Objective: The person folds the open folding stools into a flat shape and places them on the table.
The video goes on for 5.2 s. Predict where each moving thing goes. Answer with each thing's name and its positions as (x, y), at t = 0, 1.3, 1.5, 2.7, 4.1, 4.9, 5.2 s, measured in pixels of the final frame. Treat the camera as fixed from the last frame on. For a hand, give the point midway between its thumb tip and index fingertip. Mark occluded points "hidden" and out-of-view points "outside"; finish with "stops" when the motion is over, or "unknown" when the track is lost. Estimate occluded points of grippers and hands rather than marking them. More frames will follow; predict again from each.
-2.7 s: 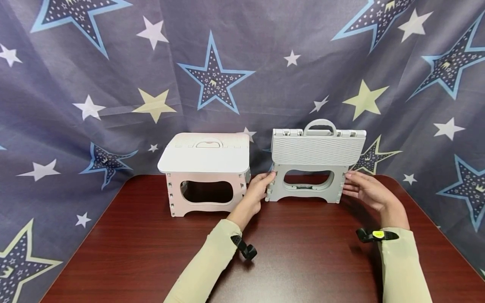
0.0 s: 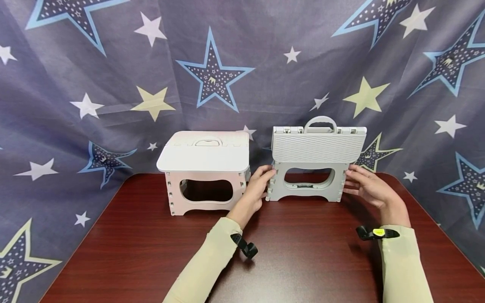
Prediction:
pale gray folding stool: (313, 164) (313, 164) (312, 164) (310, 171) (307, 179) stops
left hand: (268, 168) (271, 170) (270, 171) (270, 177) (270, 183) (271, 185) (271, 191)
right hand: (337, 170) (339, 168) (337, 169) (335, 175) (332, 182) (330, 185) (330, 186)

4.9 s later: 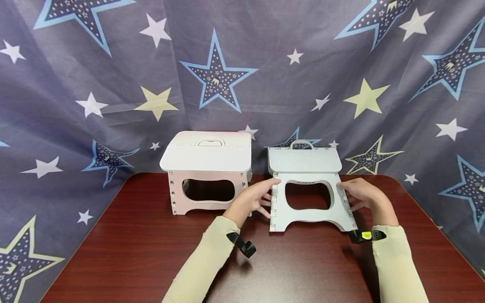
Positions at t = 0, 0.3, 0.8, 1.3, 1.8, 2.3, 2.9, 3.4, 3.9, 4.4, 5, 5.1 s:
pale gray folding stool: (308, 183) (307, 183) (308, 185) (308, 190) (307, 191) (307, 193) (308, 195) stops
left hand: (272, 186) (273, 191) (272, 196) (270, 202) (270, 204) (269, 204) stops
right hand: (331, 186) (331, 188) (332, 187) (331, 193) (330, 194) (330, 194) (331, 197) stops

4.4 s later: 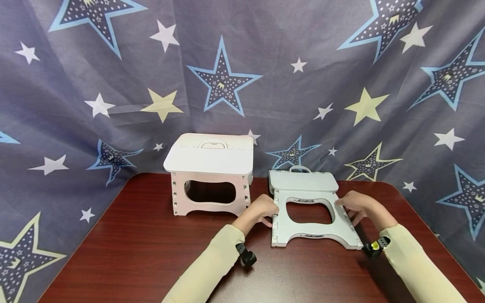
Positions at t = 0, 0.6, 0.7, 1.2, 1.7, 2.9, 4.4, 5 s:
left hand: (270, 211) (270, 211) (270, 211) (270, 211) (270, 211) (268, 210) (275, 199) (266, 158)
right hand: (330, 205) (330, 203) (330, 203) (330, 204) (330, 204) (329, 204) (324, 193) (300, 154)

